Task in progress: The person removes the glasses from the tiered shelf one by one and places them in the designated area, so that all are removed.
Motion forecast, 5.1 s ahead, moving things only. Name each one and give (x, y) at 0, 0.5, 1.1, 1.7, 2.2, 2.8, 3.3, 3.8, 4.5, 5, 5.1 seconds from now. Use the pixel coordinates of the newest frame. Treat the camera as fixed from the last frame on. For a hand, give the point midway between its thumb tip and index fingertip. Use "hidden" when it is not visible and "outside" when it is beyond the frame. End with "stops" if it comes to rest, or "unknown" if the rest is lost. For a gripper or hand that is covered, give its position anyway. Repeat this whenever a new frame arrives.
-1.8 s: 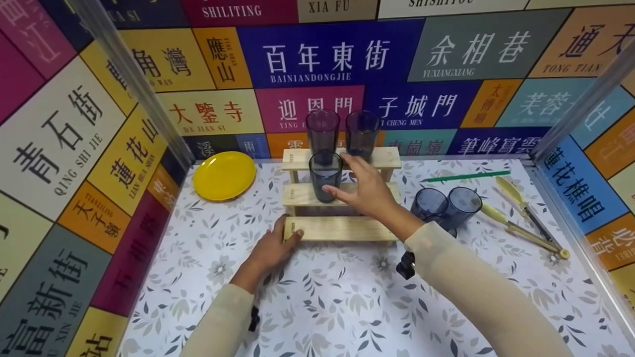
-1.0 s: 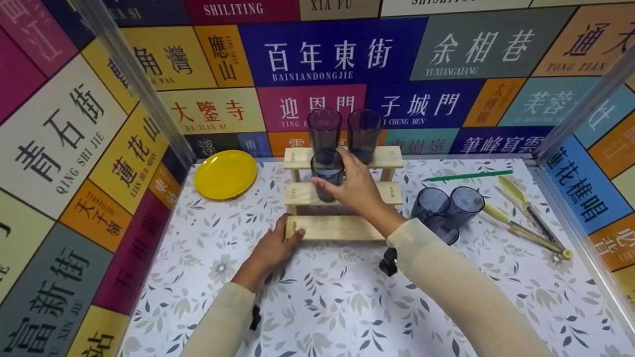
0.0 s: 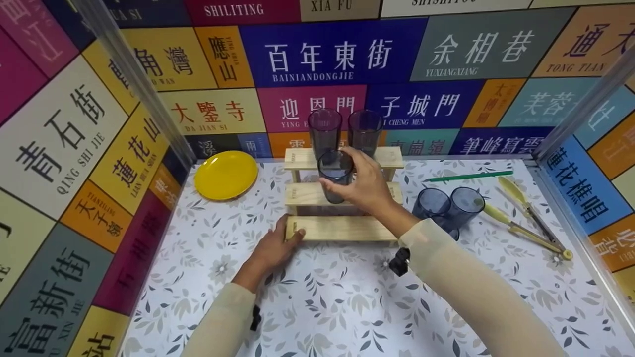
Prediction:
smoky blue translucent glass: (335, 176) (348, 173) (365, 171) (389, 175) (412, 176) (436, 178) (450, 180) (464, 185) (481, 195) (488, 203) (488, 204)
right hand: (337, 161) (349, 160) (365, 158) (391, 162) (416, 162) (440, 164) (454, 166) (467, 171) (487, 182) (490, 188) (491, 189)

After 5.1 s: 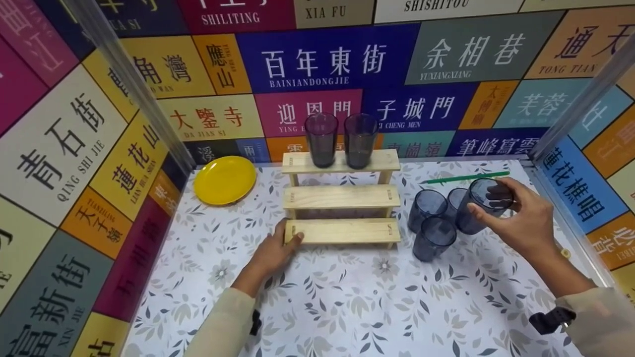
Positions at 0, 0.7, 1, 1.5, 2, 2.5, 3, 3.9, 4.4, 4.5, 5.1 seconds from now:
smoky blue translucent glass: (483, 204) (484, 216) (481, 220) (474, 230) (472, 234) (470, 236) stops
right hand: (486, 190) (485, 203) (482, 209) (476, 219) (473, 223) (472, 225) (472, 225) (475, 224) (484, 207) (483, 201) (457, 176)

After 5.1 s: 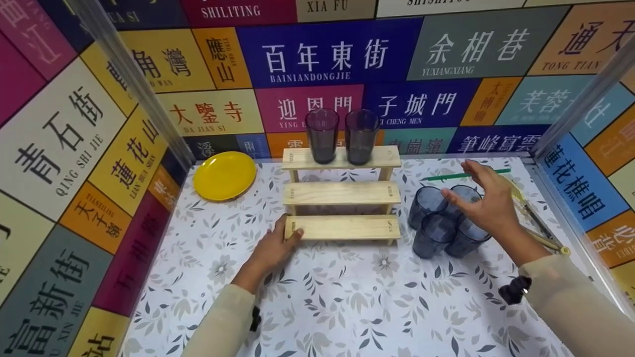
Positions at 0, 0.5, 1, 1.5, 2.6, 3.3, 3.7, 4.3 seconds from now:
right hand: (458, 173) (432, 164) (406, 150) (384, 137) (366, 120) (363, 117) (362, 119) (368, 117)

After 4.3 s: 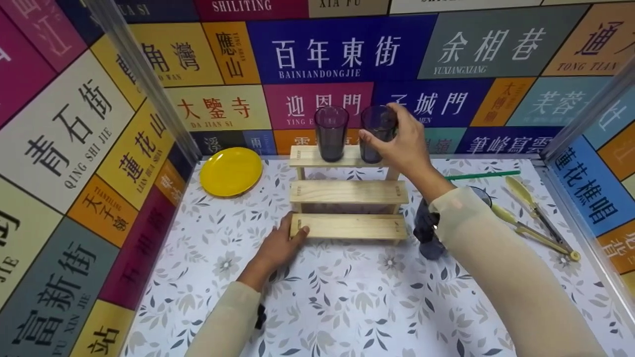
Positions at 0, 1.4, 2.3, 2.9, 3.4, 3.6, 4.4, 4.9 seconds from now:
smoky blue translucent glass: (376, 134) (419, 149) (446, 162) (455, 178) (462, 192) (465, 198) (473, 220) (476, 232)
right hand: (378, 115) (420, 132) (448, 147) (459, 163) (466, 177) (469, 184) (474, 210) (479, 221)

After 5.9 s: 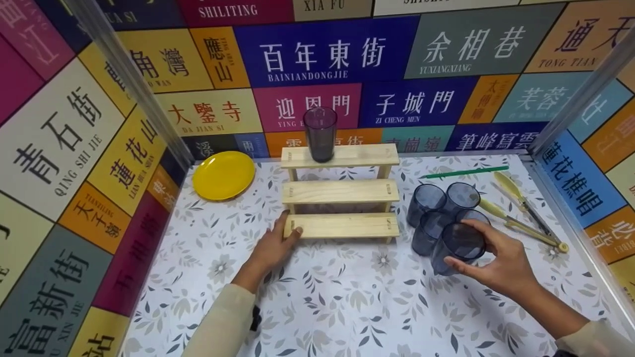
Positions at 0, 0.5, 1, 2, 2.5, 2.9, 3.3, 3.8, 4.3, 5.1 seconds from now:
smoky blue translucent glass: (457, 248) (453, 254) (449, 260) (443, 262) (422, 266) stops
right hand: (461, 238) (455, 245) (451, 252) (446, 255) (456, 241) (452, 212) (433, 173) (382, 142) (344, 131) (326, 118)

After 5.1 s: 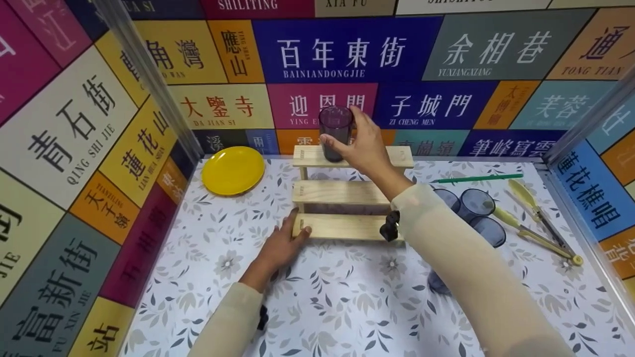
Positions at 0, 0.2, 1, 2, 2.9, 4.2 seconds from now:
smoky blue translucent glass: (335, 134) (335, 133) (335, 134) (351, 134) (381, 140) (434, 157)
right hand: (342, 118) (340, 117) (337, 117) (353, 117) (383, 123) (437, 141)

